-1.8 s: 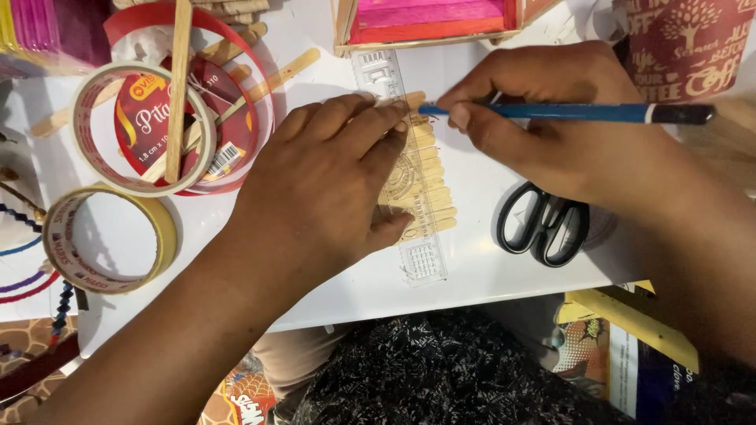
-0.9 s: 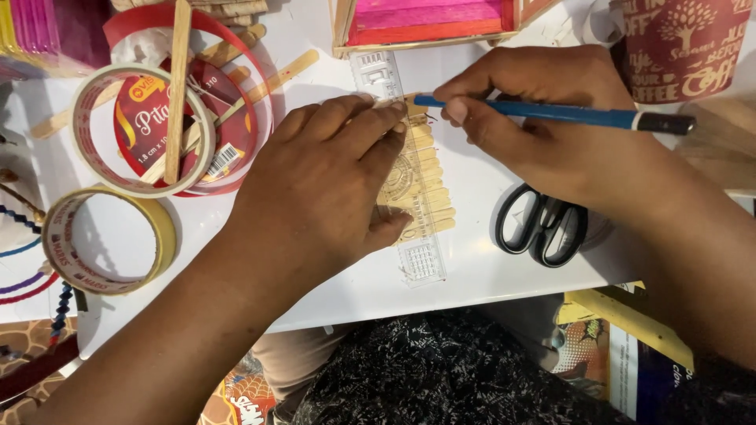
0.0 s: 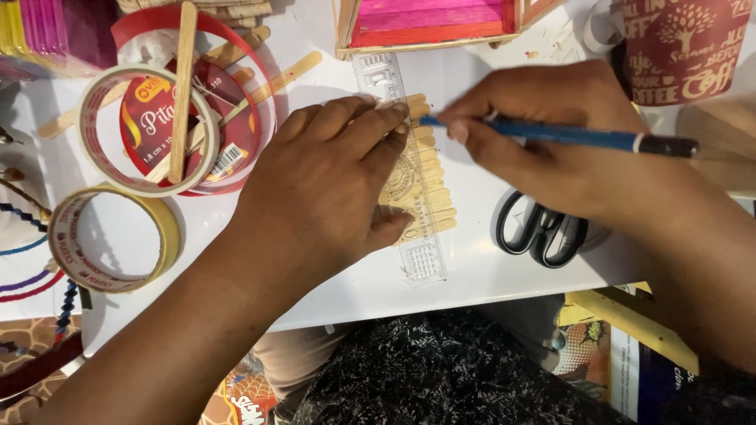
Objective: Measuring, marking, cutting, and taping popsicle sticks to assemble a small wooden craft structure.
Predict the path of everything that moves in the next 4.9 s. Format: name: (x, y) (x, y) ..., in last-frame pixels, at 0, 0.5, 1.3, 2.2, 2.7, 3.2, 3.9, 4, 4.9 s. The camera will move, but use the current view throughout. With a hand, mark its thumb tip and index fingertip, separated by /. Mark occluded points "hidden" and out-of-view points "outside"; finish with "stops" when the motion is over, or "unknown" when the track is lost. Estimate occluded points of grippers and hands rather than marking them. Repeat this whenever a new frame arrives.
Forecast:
blue pencil: (555, 135) (571, 214) (572, 255) (508, 283) (463, 292) (461, 284) (484, 269) (488, 266) (726, 246)
clear plastic ruler: (402, 168) (402, 167) (402, 167) (403, 169) (404, 173) (405, 173) (414, 168) (419, 162) (552, 162)
square popsicle stick panel: (385, 175) (385, 175) (385, 175) (383, 178) (380, 181) (382, 179) (391, 187) (392, 188) (406, 191)
left hand: (404, 219)/(399, 129) (403, 221)/(399, 137) (403, 221)/(400, 140) (408, 217)/(390, 152) (366, 175)/(360, 145) (369, 170)/(349, 128) (387, 183)/(356, 139) (388, 183)/(358, 135) (408, 265)/(411, 146)
right hand: (453, 128)/(444, 120) (472, 213)/(446, 190) (475, 254)/(470, 261) (452, 305)/(459, 273) (443, 270)/(416, 266) (418, 289)/(417, 259) (469, 270)/(451, 219) (474, 260)/(457, 217) (617, 256)/(684, 204)

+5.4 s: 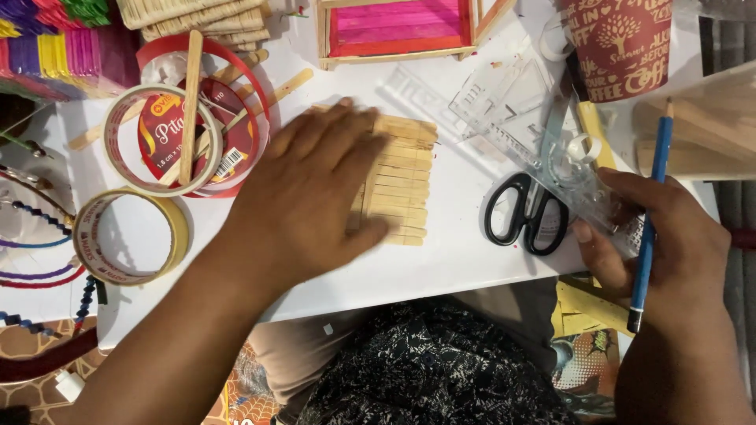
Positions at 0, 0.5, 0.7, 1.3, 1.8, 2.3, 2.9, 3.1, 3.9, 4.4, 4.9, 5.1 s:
blue pencil: (652, 215) (644, 226) (632, 230) (537, 211) (487, 197) (489, 202) (486, 197) (483, 201) (444, 211) (443, 197) (435, 199) (432, 198)
clear plastic ruler: (515, 156) (508, 159) (538, 171) (468, 153) (427, 154) (422, 155) (415, 158) (409, 161) (386, 165) (400, 165) (399, 162) (394, 162)
square popsicle stick panel: (366, 177) (377, 182) (375, 185) (385, 168) (391, 166) (391, 165) (383, 155) (380, 155) (365, 155) (373, 154) stops
left hand: (389, 224)/(384, 137) (377, 204)/(427, 182) (364, 206)/(398, 169) (355, 163)/(349, 139) (359, 163)/(350, 134) (410, 216)/(345, 141) (370, 206)/(346, 131) (368, 191)/(344, 127) (360, 173)/(345, 115) (367, 172)/(355, 114) (368, 168)/(359, 113) (366, 163)/(366, 120)
right hand: (584, 224)/(612, 177) (586, 228)/(601, 186) (585, 229)/(587, 191) (511, 216)/(504, 177) (470, 213)/(465, 163) (462, 235)/(455, 188) (448, 238)/(449, 188) (448, 240)/(449, 192) (417, 246)/(412, 200) (425, 232)/(409, 195) (420, 234)/(403, 196) (418, 233)/(401, 198)

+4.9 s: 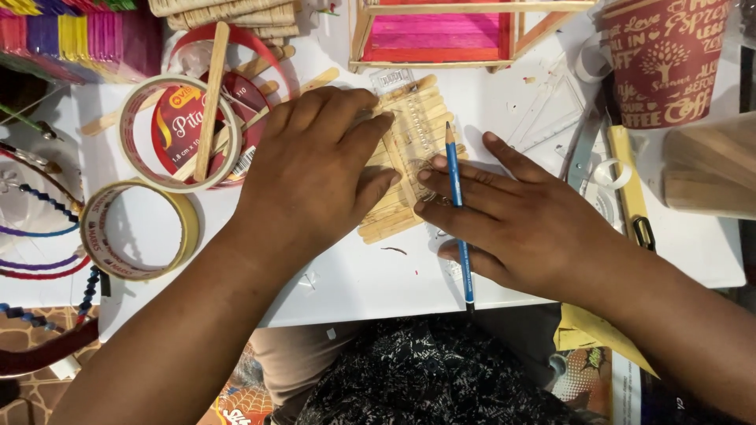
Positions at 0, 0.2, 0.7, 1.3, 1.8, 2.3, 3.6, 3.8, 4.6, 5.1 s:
blue pencil: (458, 216) (455, 214) (542, 188) (549, 137) (519, 128) (526, 132) (557, 167) (551, 148) (564, 170) (577, 175)
left hand: (390, 177)/(386, 121) (389, 173)/(393, 128) (418, 172)/(389, 140) (417, 173)/(413, 131) (421, 171)/(412, 108) (419, 171)/(408, 112) (420, 172)/(411, 112) (420, 171)/(411, 110) (420, 173)/(411, 113) (420, 169)/(410, 116)
right hand: (439, 251)/(425, 210) (437, 249)/(422, 212) (495, 197)/(479, 164) (503, 119)/(483, 109) (485, 123)/(469, 97) (487, 125)/(469, 106) (497, 162)/(480, 148) (504, 132)/(486, 126) (498, 158)/(489, 151) (519, 169)/(494, 153)

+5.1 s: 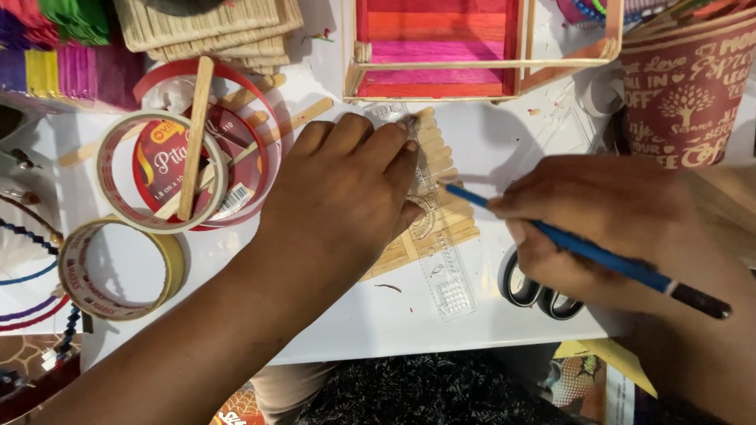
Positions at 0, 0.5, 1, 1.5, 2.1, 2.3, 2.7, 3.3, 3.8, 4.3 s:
blue pencil: (581, 247) (564, 261) (570, 265) (585, 282) (586, 290) (597, 298) (600, 282) (595, 279) (598, 266) (553, 195)
left hand: (415, 208)/(405, 154) (417, 201)/(413, 174) (411, 209)/(409, 178) (410, 205)/(407, 178) (408, 203)/(407, 174) (409, 195)/(411, 170) (389, 190)/(409, 195) (421, 216)/(409, 197) (422, 214)/(408, 197) (427, 214)/(409, 200)
right hand: (519, 232)/(493, 211) (497, 238)/(484, 227) (494, 239)/(485, 230) (513, 263)/(502, 250) (513, 279)/(502, 259) (517, 279)/(508, 271) (532, 278)/(507, 259) (526, 273)/(508, 266) (519, 256)/(515, 254) (496, 180)/(481, 157)

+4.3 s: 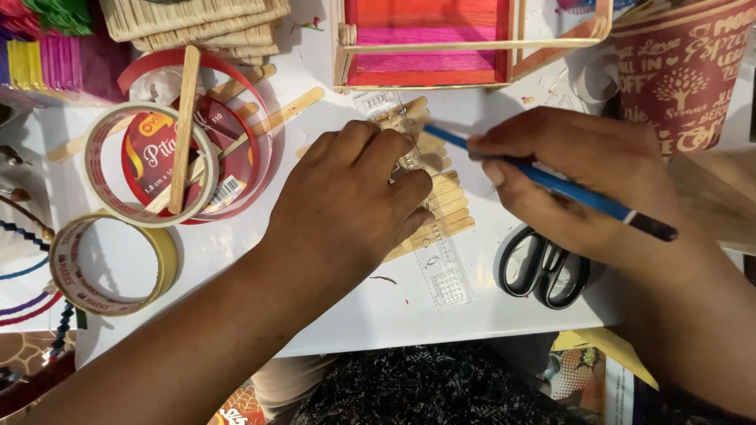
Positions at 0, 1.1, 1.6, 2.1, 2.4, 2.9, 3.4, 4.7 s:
blue pencil: (546, 179) (539, 192) (583, 295) (657, 180) (554, 159) (539, 148) stops
clear plastic ruler: (418, 201) (418, 202) (418, 202) (411, 201) (408, 199) (405, 203) (416, 297) hidden
square popsicle stick panel: (390, 187) (390, 187) (390, 187) (390, 187) (390, 187) (376, 193) (378, 193) (418, 198)
left hand: (422, 205)/(403, 190) (423, 207)/(420, 173) (426, 212)/(402, 187) (408, 214)/(403, 178) (409, 282)/(453, 242) (406, 285)/(434, 264) (425, 343)/(434, 342) (379, 315)/(358, 293)
right hand: (489, 166)/(474, 144) (486, 181)/(469, 165) (507, 280)/(497, 262) (574, 167)/(575, 157) (584, 179)/(548, 146) (462, 205)/(450, 186) (455, 210)/(439, 178) (533, 327)/(531, 295)

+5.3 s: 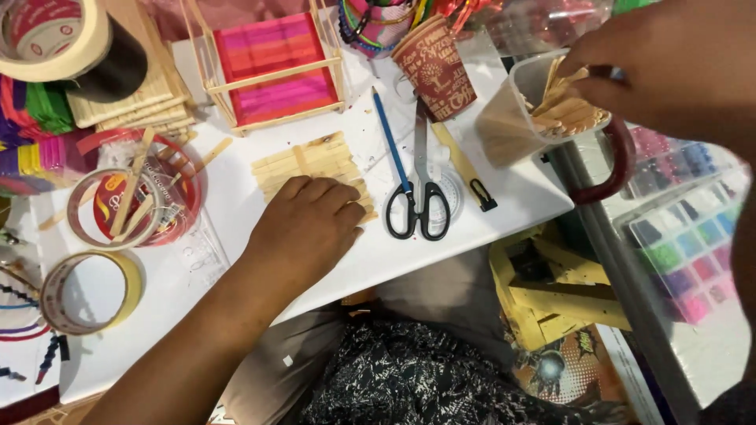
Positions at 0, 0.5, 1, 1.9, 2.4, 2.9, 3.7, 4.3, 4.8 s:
white tape roll: (113, 209) (113, 209) (113, 209) (113, 209) (113, 209) (113, 209) (118, 210) (77, 213) (88, 149)
single popsicle stick: hidden hidden hidden hidden hidden (412, 120) (393, 119) (373, 119) hidden
left hand: (358, 227)/(353, 214) (340, 220)/(348, 214) (347, 218)/(354, 212) (327, 229)/(329, 216) (64, 95)/(44, 45) outside (129, 242)/(123, 223) (60, 232)/(47, 210) (60, 159)/(56, 139)
right hand: (572, 85)/(569, 70) (553, 94)/(561, 113) (544, 93)/(530, 96) (560, 78)/(544, 72) unknown

